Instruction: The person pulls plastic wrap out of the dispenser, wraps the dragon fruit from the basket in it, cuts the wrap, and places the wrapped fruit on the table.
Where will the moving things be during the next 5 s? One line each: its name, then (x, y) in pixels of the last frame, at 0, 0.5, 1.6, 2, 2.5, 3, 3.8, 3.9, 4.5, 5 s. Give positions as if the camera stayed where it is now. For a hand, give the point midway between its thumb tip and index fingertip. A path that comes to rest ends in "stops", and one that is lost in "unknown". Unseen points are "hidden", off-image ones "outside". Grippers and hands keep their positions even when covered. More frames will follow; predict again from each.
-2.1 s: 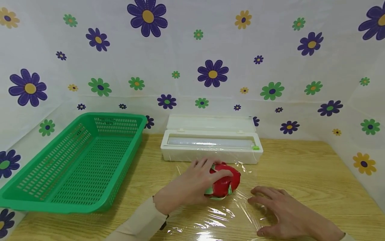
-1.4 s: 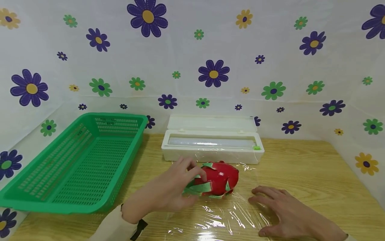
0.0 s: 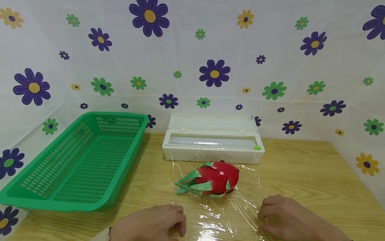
clear plastic wrap sheet: (218, 204) (218, 204) (220, 195) (220, 195) (219, 191) (219, 187) (219, 179) (218, 179) (219, 176) (218, 175)
left hand: (176, 232) (175, 230) (182, 214) (181, 216) (174, 209) (173, 201) (171, 179) (172, 180) (170, 178) (169, 167)
right hand: (247, 220) (250, 239) (256, 227) (255, 227) (261, 222) (262, 212) (258, 186) (259, 186) (263, 185) (257, 176)

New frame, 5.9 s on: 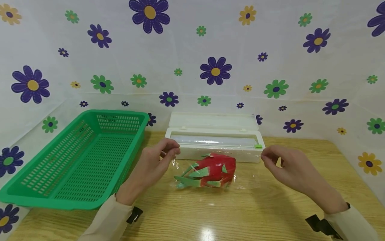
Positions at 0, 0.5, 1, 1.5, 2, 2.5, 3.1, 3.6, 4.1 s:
left hand: (173, 149) (175, 146) (180, 143) (181, 141) (181, 147) (182, 151) (186, 151) (206, 159) (211, 164)
right hand: (253, 158) (248, 155) (244, 149) (247, 151) (247, 152) (221, 166) stops

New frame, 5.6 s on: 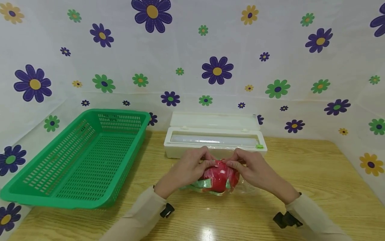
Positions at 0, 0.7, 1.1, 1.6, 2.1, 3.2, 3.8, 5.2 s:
left hand: (206, 162) (204, 155) (204, 154) (202, 156) (202, 157) (222, 177) stops
right hand: (221, 163) (222, 158) (220, 158) (219, 158) (222, 159) (241, 169) (235, 179) (230, 156)

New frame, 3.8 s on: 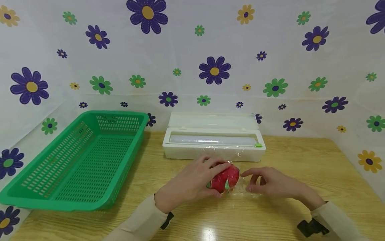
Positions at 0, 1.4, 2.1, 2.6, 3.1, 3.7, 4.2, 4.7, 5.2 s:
clear plastic wrap sheet: (220, 177) (218, 175) (219, 175) (218, 175) (215, 175) (212, 175) stops
left hand: (218, 177) (217, 177) (217, 177) (216, 176) (188, 149) (184, 169) (181, 163) (179, 162) (179, 165)
right hand: (234, 179) (228, 156) (224, 158) (224, 158) (227, 158) (209, 165) (197, 168) stops

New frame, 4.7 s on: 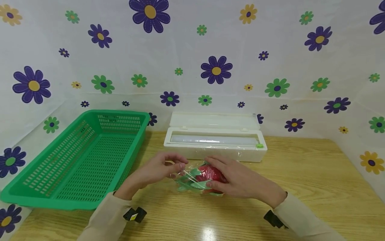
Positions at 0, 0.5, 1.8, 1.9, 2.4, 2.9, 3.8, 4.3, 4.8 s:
left hand: (180, 162) (180, 165) (184, 168) (184, 167) (182, 158) (185, 153) (192, 151) (193, 155) (182, 154)
right hand: (199, 168) (200, 168) (206, 172) (206, 173) stops

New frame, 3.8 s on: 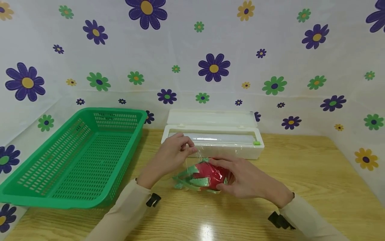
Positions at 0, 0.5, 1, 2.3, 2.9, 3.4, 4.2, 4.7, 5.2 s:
left hand: (190, 149) (191, 154) (180, 152) (185, 164) (184, 155) (179, 164) (170, 151) (171, 152) (170, 154)
right hand: (206, 170) (205, 168) (207, 170) (203, 172) (203, 171) (208, 166) (244, 143) (249, 143) (244, 146)

